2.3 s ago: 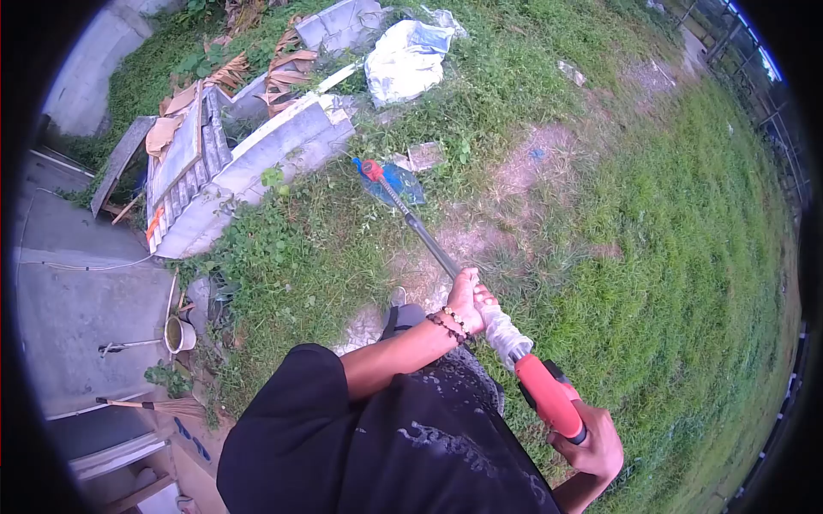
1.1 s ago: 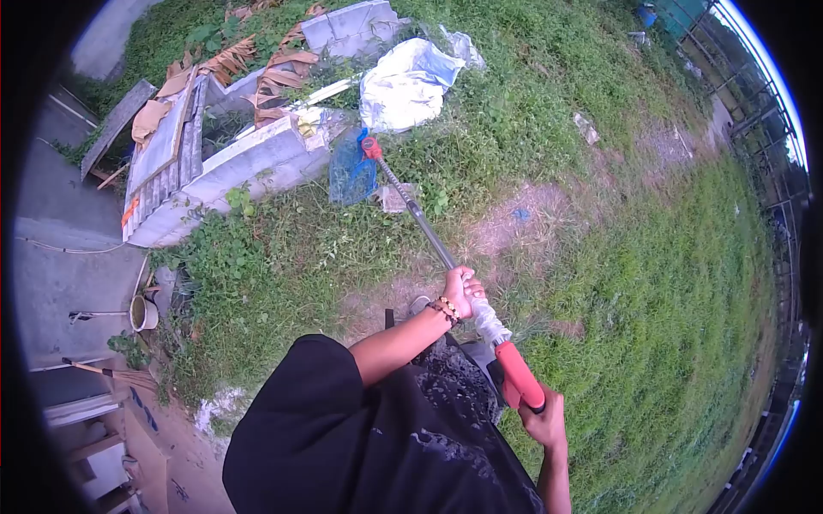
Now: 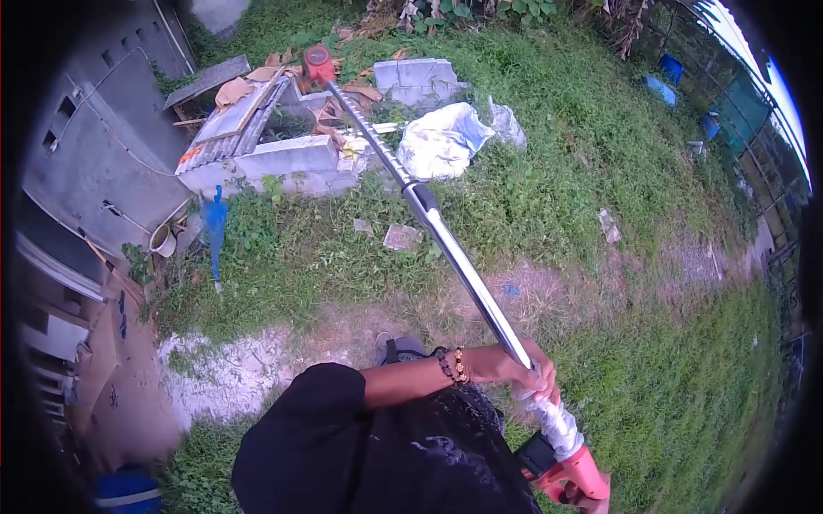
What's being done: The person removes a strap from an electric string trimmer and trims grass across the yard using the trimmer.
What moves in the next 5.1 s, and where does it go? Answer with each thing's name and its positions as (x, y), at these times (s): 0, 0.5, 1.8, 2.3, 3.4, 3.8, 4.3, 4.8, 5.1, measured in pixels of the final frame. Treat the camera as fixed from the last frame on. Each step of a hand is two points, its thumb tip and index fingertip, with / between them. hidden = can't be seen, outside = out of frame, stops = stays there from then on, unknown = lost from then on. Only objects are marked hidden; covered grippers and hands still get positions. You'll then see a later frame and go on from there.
red electric string trimmer: (514, 350) (513, 350) (485, 229) (500, 231) (517, 259) (547, 275) (592, 306) (610, 325) (625, 325)
blue mesh net: (215, 227) (213, 302) stops
left hand: (542, 387)/(525, 391) (505, 284)/(489, 306) (462, 219)/(455, 226) (473, 221)/(468, 229) (490, 244)/(496, 251) (522, 258)/(527, 265) (573, 283)/(576, 293) (596, 299)/(597, 310) (595, 287)/(601, 299)
right hand: (575, 486)/(572, 481) (556, 485)/(552, 476) (552, 267)/(552, 269) (553, 254)/(552, 256) (561, 289)/(560, 288) (588, 315)/(587, 314) (620, 350)/(619, 352) (627, 380)/(627, 379) (662, 396)/(661, 389)

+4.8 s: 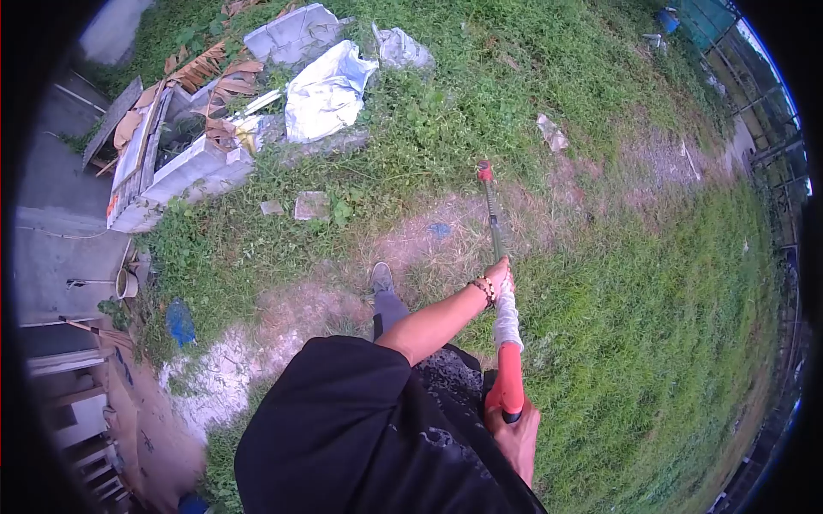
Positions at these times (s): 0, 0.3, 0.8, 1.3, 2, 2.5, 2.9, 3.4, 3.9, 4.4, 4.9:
red electric string trimmer: (505, 306) (513, 319) (416, 264) (397, 254) (420, 274) (446, 283) (455, 285) (486, 291) (501, 303) (464, 331) (486, 301)
left hand: (504, 254)/(505, 270) (483, 252)/(492, 270) (380, 233)/(392, 238) (373, 239)/(370, 239) (401, 240)/(398, 246) (432, 249)/(427, 253) (444, 246)/(439, 251) (483, 247)/(479, 255) (495, 254)/(492, 266) (438, 295)/(440, 304) (479, 261)/(475, 270)
right hand: (498, 411)/(505, 404) (551, 439)/(554, 426) (480, 332)/(488, 329) (449, 277)/(451, 293) (466, 318)/(463, 333) (483, 334)/(478, 349) (491, 341)/(483, 357) (502, 356)/(491, 369) (515, 389)/(520, 384) (525, 396)/(528, 389) (512, 385)/(517, 377)

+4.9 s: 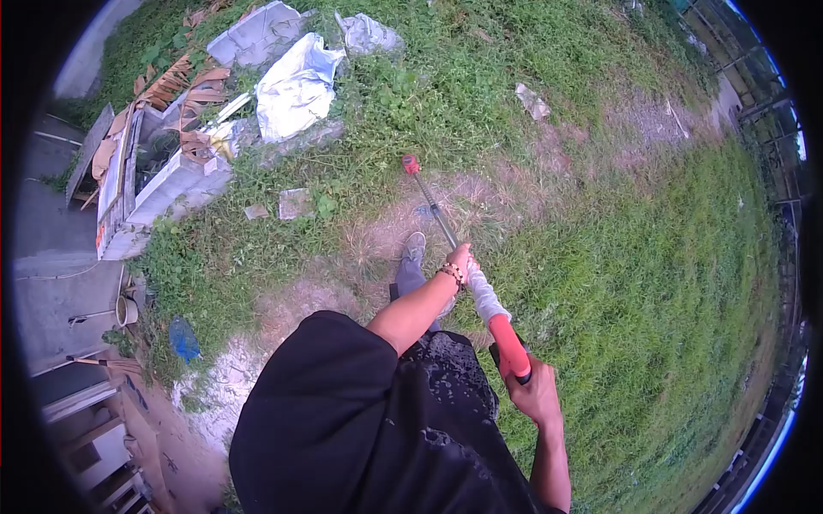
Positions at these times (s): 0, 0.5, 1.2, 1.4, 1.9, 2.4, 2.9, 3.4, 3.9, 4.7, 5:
red electric string trimmer: (478, 284) (448, 299) (423, 252) (424, 239) (438, 241) (407, 191) (463, 201) (574, 183) (571, 203) (630, 181) (638, 150)
left hand: (468, 242)/(464, 252) (429, 261)/(430, 271) (409, 215)/(407, 224) (407, 205)/(405, 214) (412, 228)/(415, 236) (391, 174)/(388, 182) (428, 199)/(432, 203) (547, 166)/(547, 172) (530, 185)/(532, 193) (600, 171)/(600, 175) (608, 142)/(610, 146)
right hand: (512, 372)/(517, 363) (504, 370)/(508, 361) (466, 327)/(472, 318) (471, 310)/(476, 302) (528, 265)/(524, 257) (471, 223)/(472, 214) (547, 208)/(549, 206) (631, 229)/(630, 230) (644, 237)/(641, 235) (682, 210)/(682, 211) (687, 175)/(687, 176)

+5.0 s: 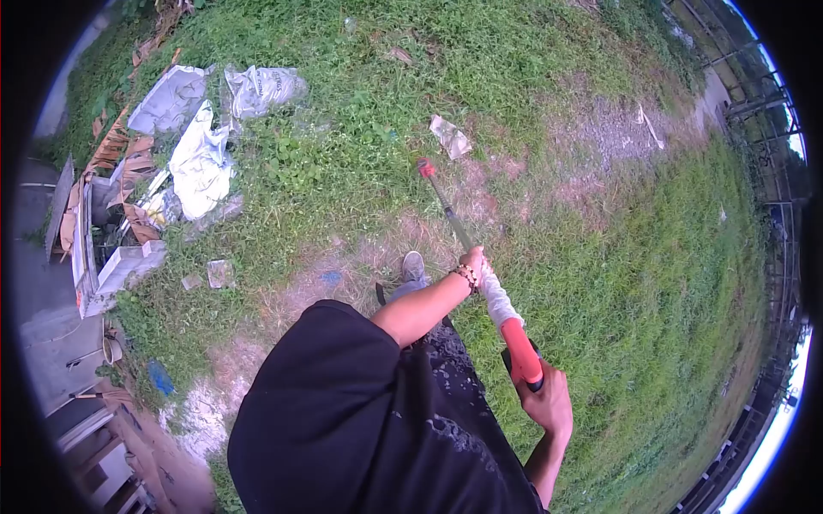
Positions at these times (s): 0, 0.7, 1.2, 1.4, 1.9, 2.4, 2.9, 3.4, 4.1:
red electric string trimmer: (492, 289) (437, 248) (549, 140) (559, 109) (498, 79) (478, 176) (469, 134) (475, 119) (424, 150)
left hand: (481, 245)/(479, 254) (397, 235)/(406, 239) (525, 124)/(526, 129) (546, 93)/(546, 97) (520, 45)/(517, 49) (451, 118)/(445, 134) (469, 151)/(454, 157) (548, 129)/(511, 111) (553, 143)/(528, 144)
right hand: (522, 377)/(529, 370) (526, 273)/(526, 265) (607, 185)/(607, 185) (589, 156)/(590, 156) (555, 54)/(537, 62) (480, 108)/(481, 114) (470, 124)/(473, 126) (444, 113)/(449, 118) (371, 172)/(376, 173)

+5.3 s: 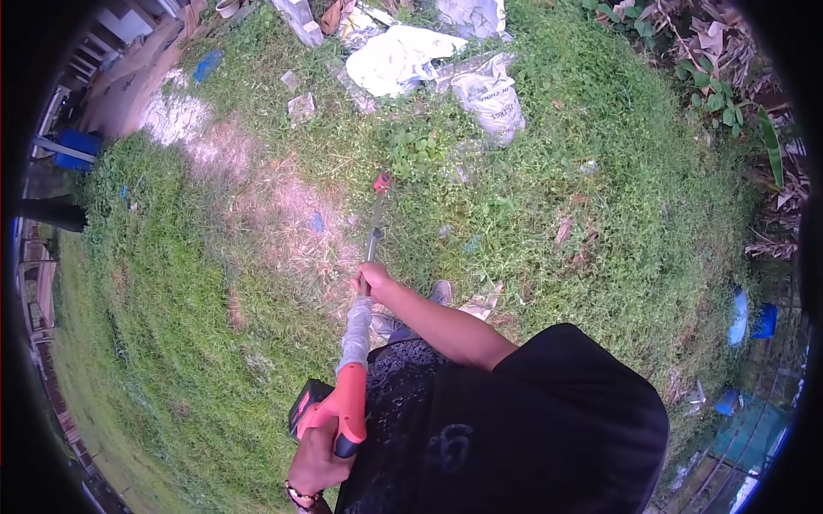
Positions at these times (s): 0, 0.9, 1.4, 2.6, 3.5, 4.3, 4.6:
red electric string trimmer: (359, 319) (453, 332) (428, 321) (466, 305) (509, 289) (415, 307) (388, 284)
left hand: (356, 449)/(351, 424) (377, 419)/(394, 392) (369, 429)/(376, 405) (407, 388)/(417, 368) (473, 356)/(487, 333) (354, 407)/(356, 396) (359, 399)/(358, 385)
right hand: (359, 265)/(359, 268) (478, 293)/(478, 295) (442, 277)/(442, 281) (479, 275)/(478, 275) (517, 265)/(516, 267) (435, 269)/(436, 269) (398, 239)/(401, 237)

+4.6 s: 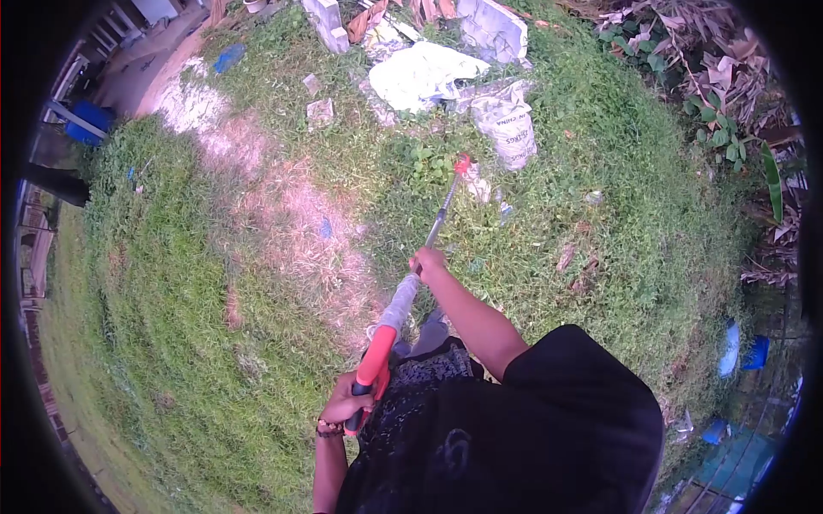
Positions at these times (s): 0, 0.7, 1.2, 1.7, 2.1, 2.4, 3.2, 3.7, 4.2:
red electric string trimmer: (406, 293) (373, 327) (440, 291) (467, 269) (472, 253) (469, 256) (421, 312) (407, 328) (387, 301)
left hand: (373, 404)/(373, 390) (391, 442)/(385, 426) (483, 400)/(474, 387) (489, 375)/(483, 354) (489, 356)/(485, 334) (481, 363)/(472, 343) (377, 408)/(374, 398) (404, 434)/(399, 427) (411, 406)/(401, 393)
right hand: (414, 251)/(418, 249) (365, 286)/(365, 287) (417, 256)/(418, 258) (453, 234)/(453, 237) (458, 220)/(457, 223) (457, 218)/(458, 221) (435, 262)/(436, 266) (401, 285)/(402, 286) (375, 258)/(376, 262)

